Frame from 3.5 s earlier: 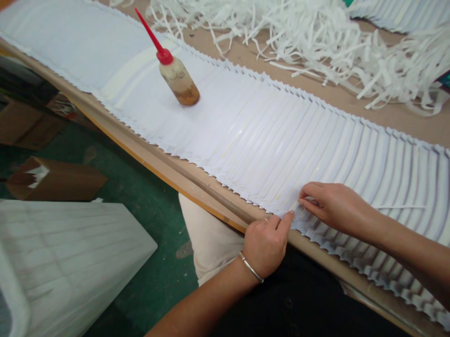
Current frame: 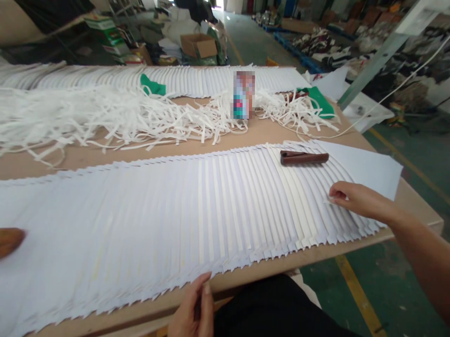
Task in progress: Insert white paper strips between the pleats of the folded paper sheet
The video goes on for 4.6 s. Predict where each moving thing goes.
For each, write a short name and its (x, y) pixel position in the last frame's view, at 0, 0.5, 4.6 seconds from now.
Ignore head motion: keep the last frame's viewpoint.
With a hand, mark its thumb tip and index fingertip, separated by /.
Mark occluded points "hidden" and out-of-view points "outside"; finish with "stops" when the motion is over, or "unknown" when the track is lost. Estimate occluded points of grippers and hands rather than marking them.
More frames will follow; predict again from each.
short white paper scrap: (329, 199) (320, 206) (217, 190)
right hand: (328, 201)/(333, 200) (318, 205)/(320, 208) (198, 204)/(208, 207)

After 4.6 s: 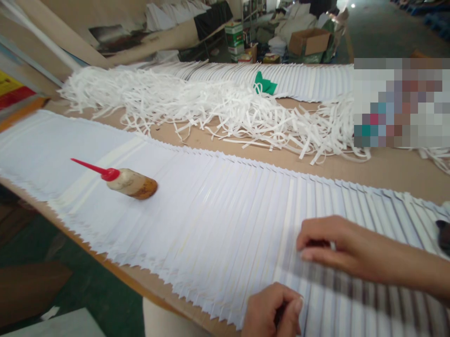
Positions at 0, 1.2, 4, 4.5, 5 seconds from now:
short white paper scrap: (332, 246) (320, 302) (291, 175) hidden hidden
left hand: (297, 302)/(301, 321) (321, 324)/(312, 306) unknown
right hand: (300, 251)/(306, 257) (322, 301)/(331, 312) (297, 177)/(293, 182) unknown

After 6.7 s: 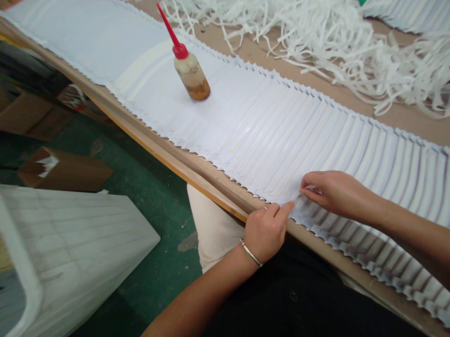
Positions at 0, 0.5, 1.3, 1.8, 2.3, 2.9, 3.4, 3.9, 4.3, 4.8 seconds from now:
white paper strip: (341, 195) (335, 177) (323, 151) (330, 138) (326, 142) (334, 154) (334, 154) hidden hidden hidden
white paper strip: hidden hidden hidden hidden hidden (367, 88) (350, 134) (327, 198) (321, 179) (318, 176)
left hand: (284, 215)/(293, 204) (283, 214)/(292, 201) (277, 214)/(291, 200) (276, 213)/(291, 200) (272, 215)/(289, 200) (275, 216)/(287, 207) (322, 220)/(327, 204) (289, 216)/(291, 226) (273, 213)/(278, 212) (278, 210)/(285, 197)
right hand: (303, 191)/(306, 194) (306, 183)/(310, 187) (331, 138)/(331, 141) (346, 115)/(347, 119) (340, 118)/(342, 121) (365, 86)/(363, 90) unknown

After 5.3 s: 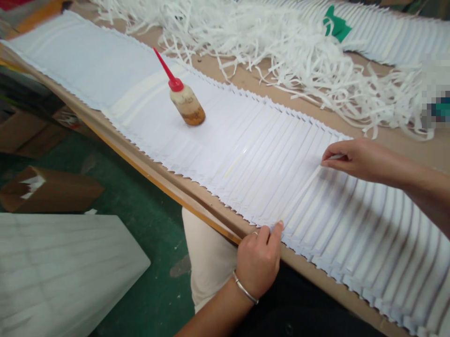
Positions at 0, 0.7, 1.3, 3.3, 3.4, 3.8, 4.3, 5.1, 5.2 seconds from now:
white paper strip: (309, 183) (302, 184) (308, 174) (310, 188) (310, 188) hidden hidden hidden hidden
white paper strip: hidden hidden hidden (349, 234) (345, 231) (341, 226) (331, 210) (300, 177) (299, 176)
left hand: (272, 238)/(281, 223) (271, 239)/(281, 223) (269, 238)/(280, 223) (299, 249)/(303, 259) (295, 252)/(298, 261) (286, 240)/(287, 252) (267, 243)/(273, 240) (265, 234)/(274, 218) (264, 234)/(274, 219)
right hand: (320, 164)/(324, 167) (316, 160)/(319, 162) (328, 136)/(329, 139) (392, 216)/(393, 221) (376, 213)/(374, 218) (293, 234)/(297, 240) (285, 209)/(290, 212) (312, 159)/(315, 161) (313, 154)/(316, 156)

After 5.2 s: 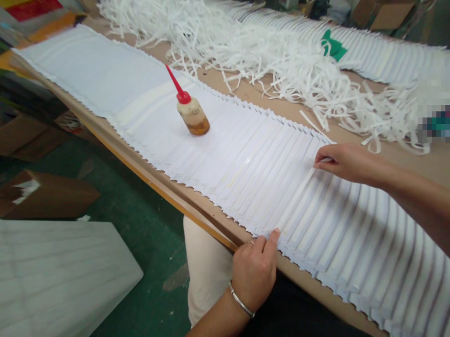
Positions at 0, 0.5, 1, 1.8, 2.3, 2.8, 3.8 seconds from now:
white paper strip: hidden hidden hidden (330, 138) (339, 225) (312, 222) (332, 211)
left hand: (268, 247)/(277, 230) (267, 246)/(277, 230) (266, 245)/(277, 230) (265, 245)/(277, 230) (305, 260)/(314, 234) (283, 264)/(289, 274) (267, 249)/(273, 238)
right hand: (315, 165)/(318, 168) (311, 169)/(314, 171) (329, 144)/(332, 146) (329, 140)/(335, 143) (330, 217)/(333, 224) (332, 241)/(325, 235) (281, 216)/(284, 218)

